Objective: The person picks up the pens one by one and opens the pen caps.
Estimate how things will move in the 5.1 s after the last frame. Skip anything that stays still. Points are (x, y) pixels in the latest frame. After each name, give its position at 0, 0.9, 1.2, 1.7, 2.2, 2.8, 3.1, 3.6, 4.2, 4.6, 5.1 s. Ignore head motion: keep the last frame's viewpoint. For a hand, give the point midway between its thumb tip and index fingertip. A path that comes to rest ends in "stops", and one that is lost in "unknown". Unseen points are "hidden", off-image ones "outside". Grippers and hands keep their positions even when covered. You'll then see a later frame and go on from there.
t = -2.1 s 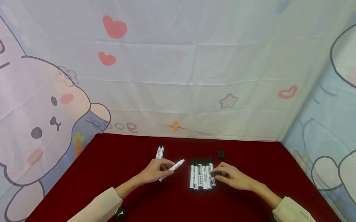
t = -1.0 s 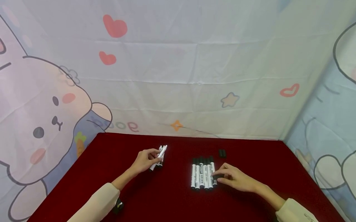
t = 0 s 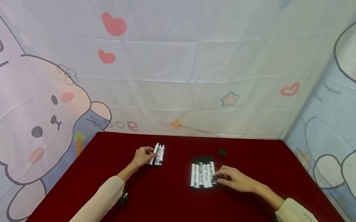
black pen cap: (216, 178) (215, 179) (215, 179) (217, 177) (221, 173) (225, 161) (227, 156) (227, 152) stops
white marker pen: (193, 175) (193, 175) (193, 175) (193, 175) (193, 175) (193, 175) (193, 175) (193, 175) (193, 175) (185, 175) (182, 171)
left hand: (156, 150) (156, 150) (155, 149) (168, 154) (180, 165) (190, 176) (191, 174) (191, 168) (191, 169) (184, 173) (179, 170)
right hand: (212, 174) (212, 176) (212, 175) (214, 173) (217, 169) (221, 159) (222, 154) (223, 149) (223, 149) (224, 151) (220, 155)

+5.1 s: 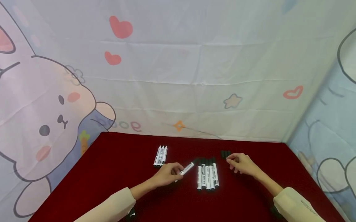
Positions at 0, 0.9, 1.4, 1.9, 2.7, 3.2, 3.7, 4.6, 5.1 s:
white marker pen: (184, 171) (194, 176) (192, 175) (186, 173) (177, 170) (170, 165) (162, 159) (153, 154) (154, 155)
black pen cap: (196, 161) (210, 177) (206, 177) (231, 172) (216, 179) (216, 180) (217, 180) (217, 182) (214, 183)
left hand: (181, 170) (191, 172) (194, 173) unknown
right hand: (223, 157) (204, 176) (201, 176) (222, 170) (213, 175) (214, 176) (213, 178) (214, 180) (212, 181)

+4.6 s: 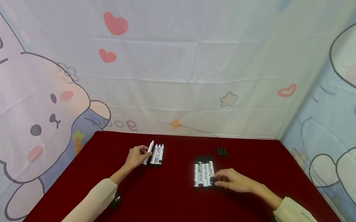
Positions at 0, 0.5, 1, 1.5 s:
black pen cap: (213, 179) (211, 181) (210, 180) (217, 173)

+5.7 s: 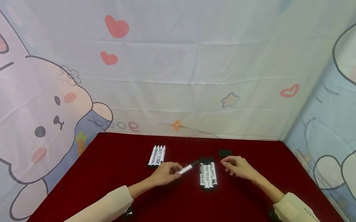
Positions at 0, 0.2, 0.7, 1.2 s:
white marker pen: (182, 171) (185, 172) (191, 177) (192, 176)
black pen cap: (195, 164) (199, 168) (208, 177) (208, 177)
left hand: (180, 170) (183, 170) (189, 172) (190, 170)
right hand: (218, 160) (214, 161) (204, 167) (202, 174)

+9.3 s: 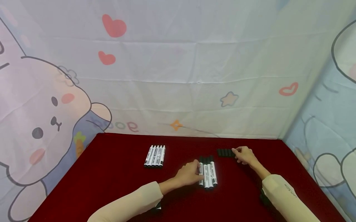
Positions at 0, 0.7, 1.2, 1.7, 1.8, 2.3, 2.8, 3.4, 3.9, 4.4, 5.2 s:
white marker pen: (201, 174) (189, 174) (183, 172) (187, 171) (188, 172) (189, 171) (193, 176) (193, 176) (193, 176) (176, 169) (181, 170)
black pen cap: (201, 159) (199, 164) (198, 169) (204, 173) (205, 173) (203, 176) (207, 180) (207, 179) (207, 178) (225, 167) (217, 174)
left hand: (199, 169) (188, 173) (181, 169) (185, 168) (186, 168) (190, 169) (193, 173) (193, 173) (193, 173) (176, 165) (179, 169)
right hand: (229, 148) (230, 151) (222, 155) (206, 165) (203, 169) (198, 175) (203, 179) (202, 179) (202, 178) (217, 167) (213, 172)

